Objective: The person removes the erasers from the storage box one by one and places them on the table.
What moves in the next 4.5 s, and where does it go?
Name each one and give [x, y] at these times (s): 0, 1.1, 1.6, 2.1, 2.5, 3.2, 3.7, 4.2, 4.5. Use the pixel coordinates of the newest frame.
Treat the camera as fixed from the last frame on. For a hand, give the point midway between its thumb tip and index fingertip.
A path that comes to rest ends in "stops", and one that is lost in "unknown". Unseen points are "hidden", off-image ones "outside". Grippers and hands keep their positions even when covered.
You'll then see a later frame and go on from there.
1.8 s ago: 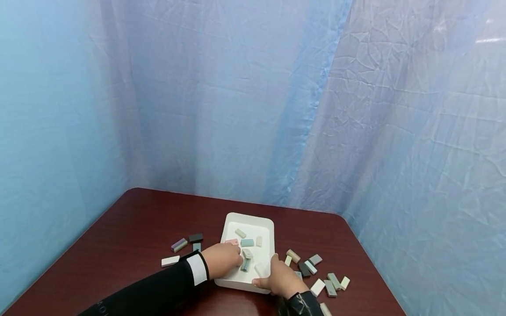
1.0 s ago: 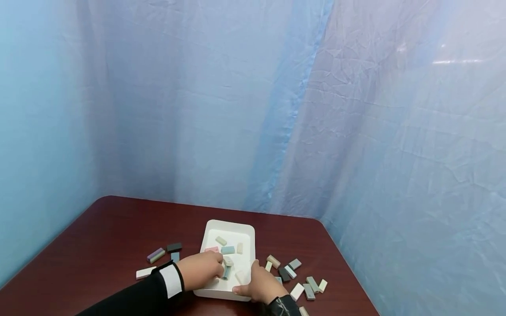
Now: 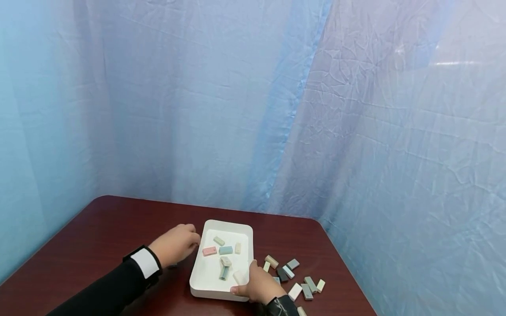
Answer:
left hand: [200, 246] [153, 237] [204, 248] [224, 279] [225, 283] [224, 280] [223, 266] [203, 235] [196, 247]

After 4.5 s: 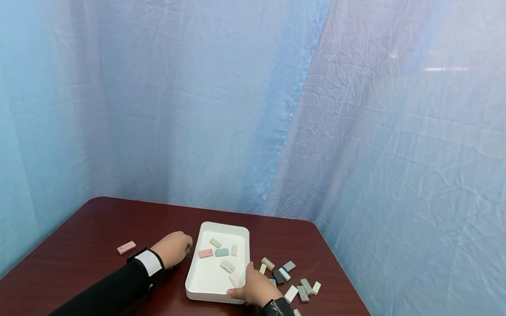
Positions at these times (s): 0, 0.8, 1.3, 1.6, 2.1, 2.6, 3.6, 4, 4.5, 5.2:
left hand: [192, 249] [193, 257] [216, 254] [221, 260] [217, 263] [218, 269] [185, 238] [165, 239] [168, 242] [222, 266]

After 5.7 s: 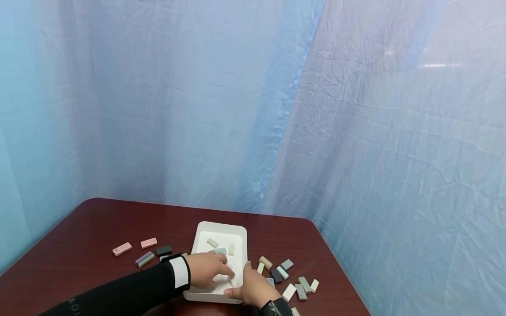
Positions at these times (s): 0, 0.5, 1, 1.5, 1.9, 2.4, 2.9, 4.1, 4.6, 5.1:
long white eraser: hidden hidden hidden [197, 260] [157, 256] [123, 270] hidden [115, 271] stops
left hand: [226, 282] [232, 290] [229, 288] [205, 263] [166, 258] [130, 270] [151, 259] [226, 282] [216, 284] [208, 267]

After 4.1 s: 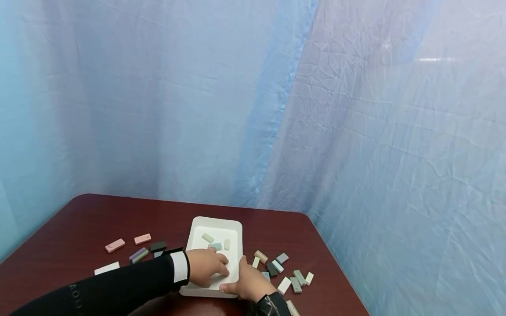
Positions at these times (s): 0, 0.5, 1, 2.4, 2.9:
left hand: [222, 278] [211, 280] [203, 263] [121, 250] [161, 245]

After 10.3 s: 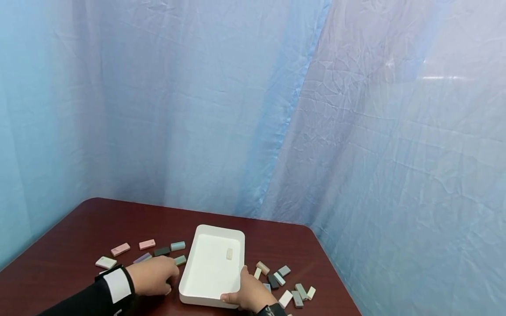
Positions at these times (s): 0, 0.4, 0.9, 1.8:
left hand: [172, 286] [199, 262] [228, 260] unknown

